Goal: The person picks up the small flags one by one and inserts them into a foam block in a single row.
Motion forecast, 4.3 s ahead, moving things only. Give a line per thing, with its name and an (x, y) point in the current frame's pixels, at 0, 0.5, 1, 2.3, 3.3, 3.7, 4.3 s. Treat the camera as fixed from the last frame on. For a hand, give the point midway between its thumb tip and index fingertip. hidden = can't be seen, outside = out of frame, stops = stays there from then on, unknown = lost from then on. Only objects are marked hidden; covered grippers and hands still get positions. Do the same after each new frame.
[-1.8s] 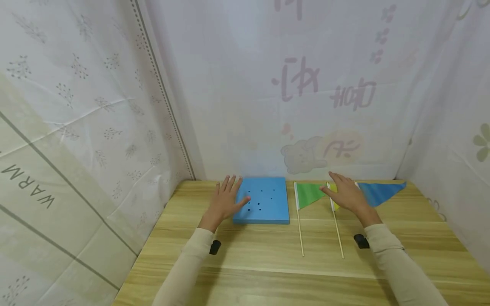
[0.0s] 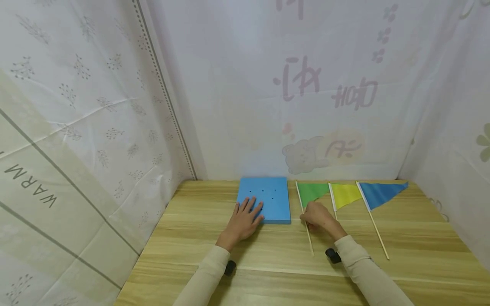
green pennant flag on a stick: (308, 194) (308, 186) (298, 174) (275, 136) (250, 138) (247, 140) (246, 144)
right hand: (300, 223) (300, 212) (296, 201) (269, 170) (245, 167) (241, 169) (240, 172)

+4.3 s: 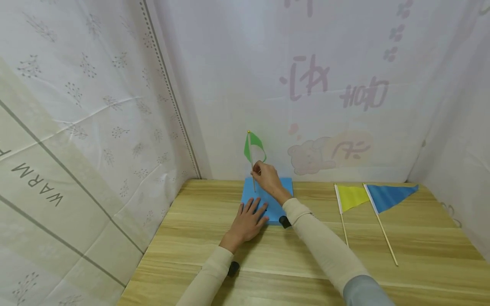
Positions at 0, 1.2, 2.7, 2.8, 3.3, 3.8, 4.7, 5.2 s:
yellow pennant flag on a stick: (348, 198) (348, 198) (349, 197) (349, 196) (347, 193) (346, 187) (332, 168) (315, 147)
right hand: (245, 172) (313, 184) (343, 224) (343, 224) (341, 219) (339, 210) (322, 194) (303, 178)

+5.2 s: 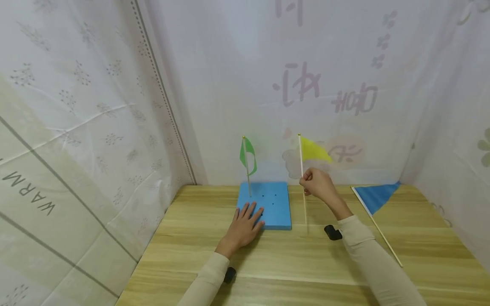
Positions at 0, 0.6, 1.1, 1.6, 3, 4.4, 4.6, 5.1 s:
yellow pennant flag on a stick: (309, 150) (289, 138) (275, 136) (267, 141) (263, 146) stops
right hand: (297, 181) (277, 170) (262, 166) (256, 169) (287, 177) (372, 225) (374, 225) (377, 228)

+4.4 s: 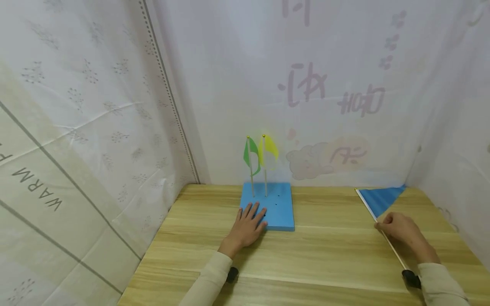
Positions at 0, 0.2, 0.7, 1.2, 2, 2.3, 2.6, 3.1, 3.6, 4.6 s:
blue pennant flag on a stick: (377, 201) (377, 200) (381, 201) (380, 200) (367, 189) (359, 182) (351, 176) (341, 163) (325, 152) (293, 140)
right hand: (376, 228) (379, 229) (382, 231) (378, 229) (364, 218) (356, 213) (349, 207) (334, 197) (316, 188) (280, 170)

